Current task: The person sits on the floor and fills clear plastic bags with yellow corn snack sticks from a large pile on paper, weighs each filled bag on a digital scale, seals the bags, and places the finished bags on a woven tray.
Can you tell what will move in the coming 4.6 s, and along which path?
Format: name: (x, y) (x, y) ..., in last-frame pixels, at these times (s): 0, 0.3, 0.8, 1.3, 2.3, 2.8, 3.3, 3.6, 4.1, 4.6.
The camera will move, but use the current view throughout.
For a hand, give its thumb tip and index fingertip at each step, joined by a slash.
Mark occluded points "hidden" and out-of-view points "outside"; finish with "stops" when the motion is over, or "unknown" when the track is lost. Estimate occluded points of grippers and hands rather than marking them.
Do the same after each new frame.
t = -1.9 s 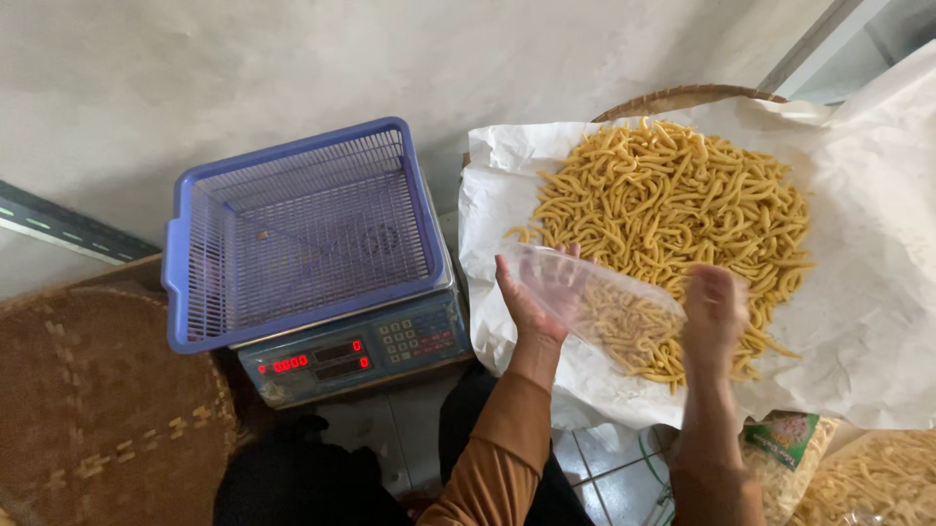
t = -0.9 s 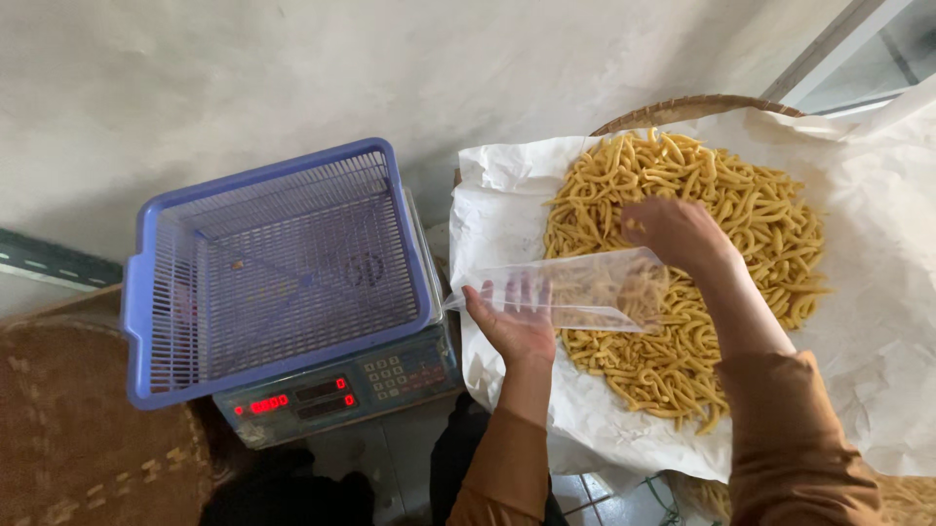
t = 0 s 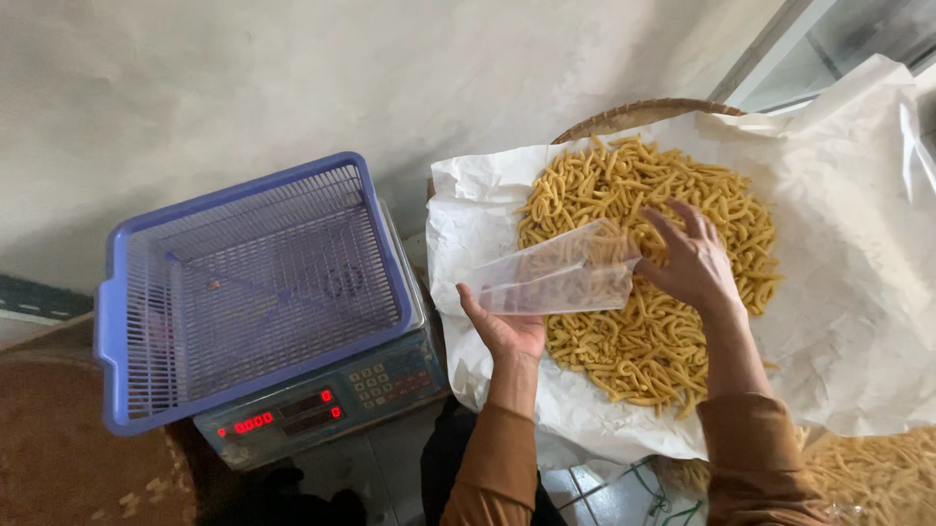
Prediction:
clear plastic bag: (556, 273) (561, 267) (571, 268) (579, 269) (617, 279) (640, 312) (649, 296) (649, 270) (628, 267) (623, 283)
handful of yellow snack sticks: hidden hidden (708, 241) (687, 234) (624, 285) (609, 323) (628, 312) (595, 301) (582, 299) (579, 308)
left hand: (457, 286)/(493, 259) (467, 280)/(497, 257) (480, 279)/(502, 268) (485, 279)/(503, 270) (518, 276)/(546, 272) (547, 279)/(568, 268) (571, 279)/(587, 286) (553, 283)/(579, 267) (522, 293)/(575, 266) (529, 288)/(566, 266)
right hand: (639, 265)/(647, 213) (592, 296)/(607, 239) (702, 254)/(721, 229) (670, 255)/(705, 220) (681, 287)/(661, 246) (654, 336)/(612, 277) (663, 293)/(629, 262) (801, 189)/(782, 149) (612, 256)/(641, 220) (614, 268)/(627, 237)

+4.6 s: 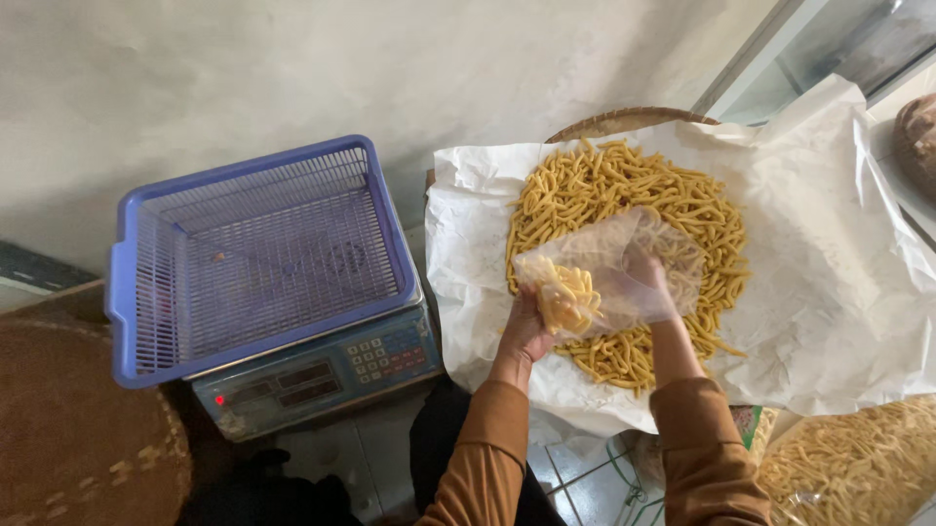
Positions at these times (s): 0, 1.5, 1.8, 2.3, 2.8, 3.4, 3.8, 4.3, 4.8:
handful of yellow snack sticks: hidden (641, 257) (622, 266) hidden hidden hidden hidden hidden hidden
handful of yellow snack sticks: hidden hidden hidden hidden hidden hidden hidden (782, 192) (674, 222)
left hand: (520, 277)/(555, 259) (559, 282)/(573, 276) (544, 277)/(580, 274) (537, 279)/(568, 267) (518, 280)/(554, 263) (517, 279)/(553, 263) (518, 276)/(552, 264) (529, 277)/(554, 269) (528, 276)/(551, 266)
right hand: (599, 264)/(611, 235) (671, 271)/(639, 230) (646, 257)/(637, 220) (711, 192)/(706, 178) (611, 301)/(646, 284) (579, 305)/(586, 272) (596, 285)/(598, 262) (756, 205)/(818, 178) (657, 241)/(688, 193)

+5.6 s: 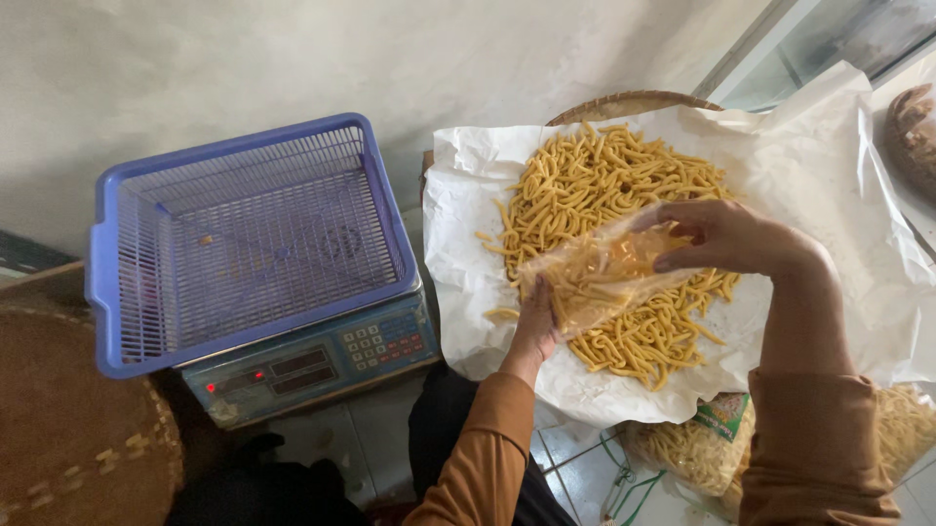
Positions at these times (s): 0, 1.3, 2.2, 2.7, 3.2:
clear plastic bag: (603, 269) (618, 260) (588, 240) (596, 244) (602, 260)
left hand: (542, 263)/(563, 254) (547, 263)/(558, 252) (520, 260)/(539, 245) (524, 260)/(536, 248) (543, 264)/(555, 246)
right hand: (655, 267)/(641, 230) (718, 231)/(716, 193) (602, 280)/(636, 240) (632, 258)/(641, 240) (667, 237)/(670, 205)

